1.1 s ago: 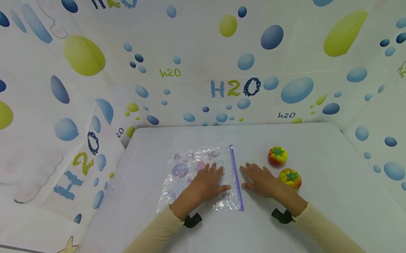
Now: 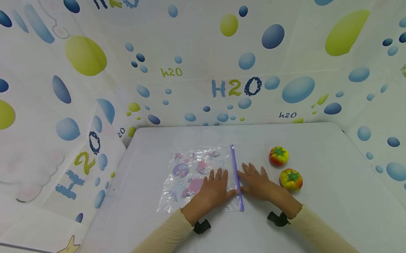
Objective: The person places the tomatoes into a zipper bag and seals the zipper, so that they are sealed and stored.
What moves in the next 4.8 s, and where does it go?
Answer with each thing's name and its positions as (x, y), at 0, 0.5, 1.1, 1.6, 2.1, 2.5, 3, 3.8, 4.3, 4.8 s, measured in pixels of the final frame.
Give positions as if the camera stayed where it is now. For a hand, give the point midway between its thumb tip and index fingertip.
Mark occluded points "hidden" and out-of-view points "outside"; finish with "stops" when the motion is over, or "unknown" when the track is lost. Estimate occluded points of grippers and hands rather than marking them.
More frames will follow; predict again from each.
left hand: (227, 181) (227, 182) (225, 183) (220, 183) (216, 184) (215, 184) (207, 182) (209, 185) stops

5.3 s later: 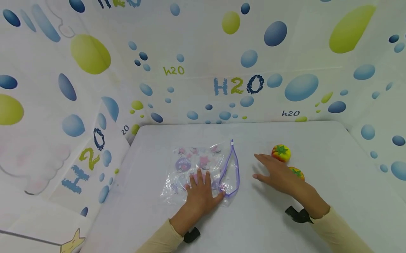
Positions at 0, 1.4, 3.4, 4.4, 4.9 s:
right hand: (249, 166) (276, 166) (292, 178) stops

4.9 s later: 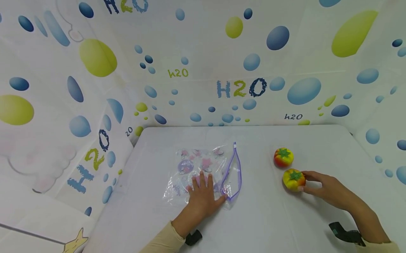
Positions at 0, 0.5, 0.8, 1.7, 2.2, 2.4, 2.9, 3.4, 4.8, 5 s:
yellow-red tomato with green stem: (294, 180) (287, 175) (280, 175) (263, 171) (252, 172) (248, 171) (243, 172) (236, 173) (228, 168) (226, 167)
right hand: (295, 181) (287, 177) (281, 176) (262, 172) (252, 172) (248, 172) (242, 172) (236, 172) (228, 172) (227, 172)

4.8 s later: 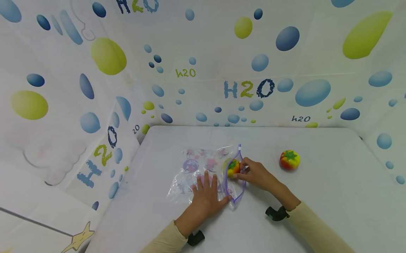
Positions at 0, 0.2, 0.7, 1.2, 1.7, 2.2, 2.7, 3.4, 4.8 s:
yellow-red tomato with green stem: (232, 169) (230, 168) (227, 167) (224, 165) (220, 161) (220, 160) (219, 160) stops
right hand: (233, 173) (232, 173) (230, 172) (227, 171) (225, 170) (225, 169) (224, 170) (222, 172) (230, 171)

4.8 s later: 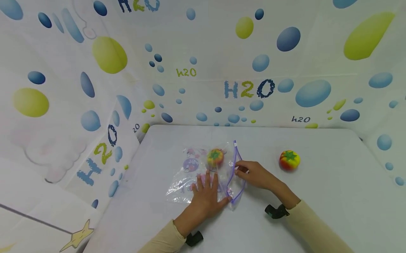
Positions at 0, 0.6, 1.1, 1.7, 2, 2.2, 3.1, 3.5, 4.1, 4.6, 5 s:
yellow-red tomato with green stem: (289, 161) (289, 161) (289, 161) (289, 161) (289, 161) (290, 159) (290, 159) (288, 159) (276, 162) (261, 167) (251, 170)
right hand: (230, 171) (256, 154) (273, 152) (285, 154) (288, 157) (288, 159) (288, 161) (287, 161) (274, 163) (259, 168) (249, 170)

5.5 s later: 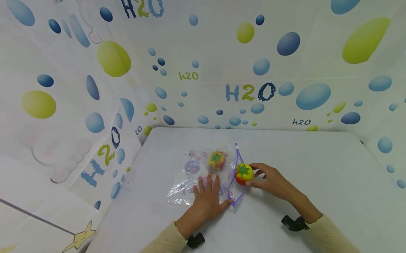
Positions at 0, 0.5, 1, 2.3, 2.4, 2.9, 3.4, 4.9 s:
yellow-red tomato with green stem: (244, 174) (238, 176) (234, 174) (231, 169) stops
right hand: (242, 175) (237, 176) (232, 175) (233, 175) (233, 175) (232, 173) (231, 175) (244, 179)

